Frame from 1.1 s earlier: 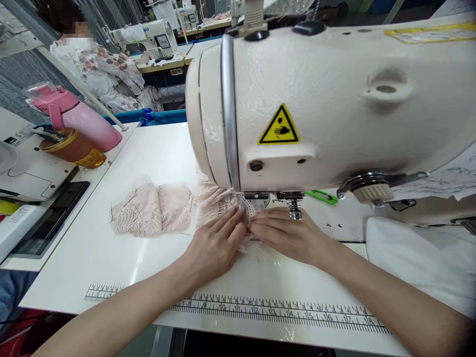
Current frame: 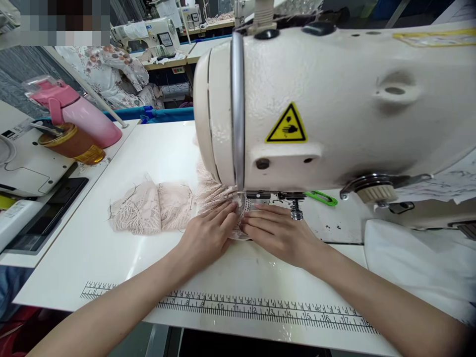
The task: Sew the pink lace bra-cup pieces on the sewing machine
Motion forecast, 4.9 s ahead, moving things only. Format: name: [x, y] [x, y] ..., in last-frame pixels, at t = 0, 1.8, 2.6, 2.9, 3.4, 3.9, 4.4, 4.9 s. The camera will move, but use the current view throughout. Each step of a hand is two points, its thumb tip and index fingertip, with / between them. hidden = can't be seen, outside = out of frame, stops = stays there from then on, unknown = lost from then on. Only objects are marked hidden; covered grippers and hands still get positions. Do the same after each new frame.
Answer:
left hand: [229, 224]/[238, 217] [238, 223]/[250, 214] [228, 225]/[247, 210] [227, 225]/[243, 209] [231, 224]/[244, 206] [238, 225]/[246, 204] [240, 227]/[249, 205] [235, 225]/[248, 208]
right hand: [255, 222]/[243, 228] [266, 209]/[252, 211] [254, 219]/[246, 225] [256, 221]/[242, 225] [254, 217]/[246, 223] [263, 213]/[253, 220] [263, 209]/[256, 212] [267, 209]/[253, 210]

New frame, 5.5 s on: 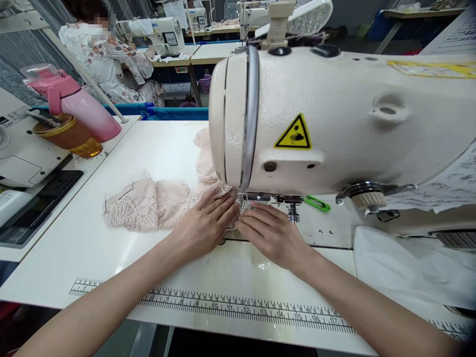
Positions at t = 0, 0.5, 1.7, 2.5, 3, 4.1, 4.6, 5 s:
right hand: [248, 222]/[238, 227] [253, 219]/[241, 225] [257, 209]/[245, 203] [247, 224]/[244, 216] [249, 219]/[246, 209] [246, 221]/[242, 207] [253, 215]/[248, 207] [256, 216]/[251, 205]

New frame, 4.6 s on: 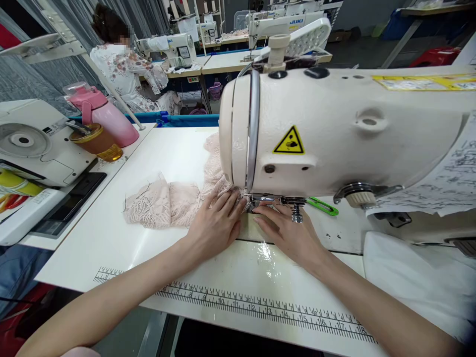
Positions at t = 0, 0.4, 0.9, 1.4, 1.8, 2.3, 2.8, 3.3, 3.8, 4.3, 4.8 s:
pink lace bra-cup piece: [222, 189] [221, 185] [218, 179] stops
pink lace bra-cup piece: [148, 203] [148, 203] [155, 208] [266, 268] [243, 262] [231, 240] [228, 221] [227, 216] [228, 214] [229, 216] [225, 217]
right hand: [259, 216]/[255, 209] [262, 217]/[258, 206] [262, 219]/[256, 208] [271, 213]/[258, 203] [277, 224]/[258, 232] [276, 217]/[263, 226] [272, 218]/[256, 215] [277, 220]/[256, 217] [273, 216]/[257, 215] [272, 217]/[256, 218] [263, 224]/[253, 224]

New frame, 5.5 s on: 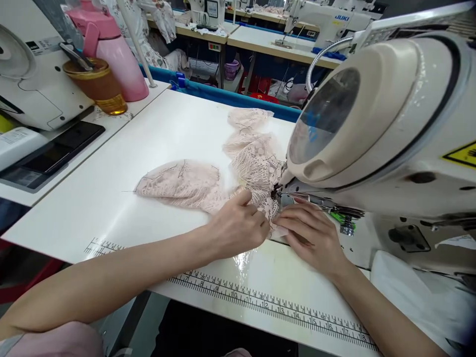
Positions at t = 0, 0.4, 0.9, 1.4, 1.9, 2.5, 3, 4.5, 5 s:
pink lace bra-cup piece: [245, 208] [251, 208] [259, 206] [255, 206] [253, 204] [251, 203] [255, 204] [250, 200] [251, 198]
left hand: [256, 214]/[251, 227] [260, 211]/[259, 222] [269, 220]/[276, 215] [259, 222]/[276, 210] [245, 215]/[274, 209] [257, 220]/[274, 204] [269, 223]/[277, 205] [261, 216]/[272, 205] [267, 218]/[273, 209]
right hand: [284, 224]/[276, 224] [282, 226]/[278, 211] [287, 226]/[278, 227] [278, 228]/[265, 228] [278, 225]/[264, 227] [286, 221]/[272, 224] [288, 218]/[279, 217] [279, 221]/[268, 220] [279, 219]/[272, 218]

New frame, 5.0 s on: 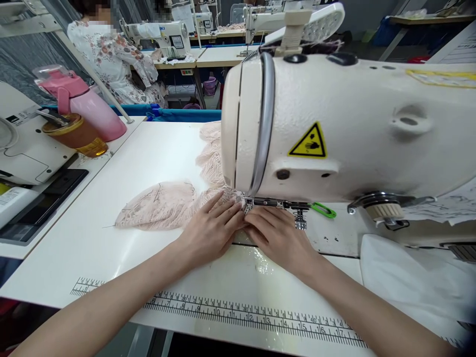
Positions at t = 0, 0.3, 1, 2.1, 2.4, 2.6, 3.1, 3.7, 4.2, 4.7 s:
left hand: [238, 225]/[245, 215] [237, 226]/[245, 229] [233, 230]/[238, 228] [230, 232]/[247, 214] [232, 233]/[247, 213] [233, 236]/[248, 213] [237, 236]/[247, 213] [236, 233]/[249, 215] [227, 223]/[242, 214] [235, 232]/[229, 235]
right hand: [251, 223]/[246, 224] [250, 223]/[243, 216] [254, 226]/[244, 226] [256, 225]/[244, 229] [258, 223]/[247, 229] [260, 223]/[250, 227] [264, 218]/[255, 222] [266, 216]/[254, 217] [259, 223]/[246, 222] [244, 239]/[242, 236]

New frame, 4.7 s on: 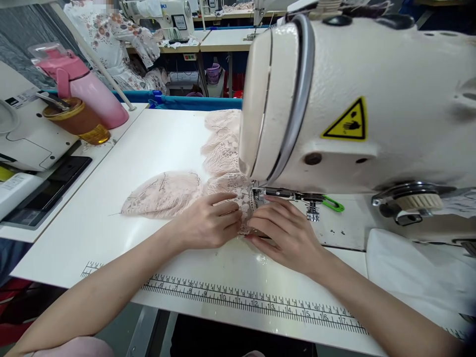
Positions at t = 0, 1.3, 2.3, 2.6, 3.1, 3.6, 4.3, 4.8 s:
left hand: [243, 223]/[237, 225] [241, 232]/[256, 207] [242, 232]/[258, 205] [244, 230]/[258, 205] [246, 225]/[259, 204] [247, 225]/[261, 206] [240, 217]/[253, 206] [240, 213]/[250, 201]
right hand: [252, 230]/[250, 226] [254, 235]/[247, 238] [258, 230]/[252, 234] [261, 228]/[251, 230] [273, 218]/[260, 225] [270, 214]/[263, 216] [266, 218]/[254, 223] [270, 213]/[256, 216]

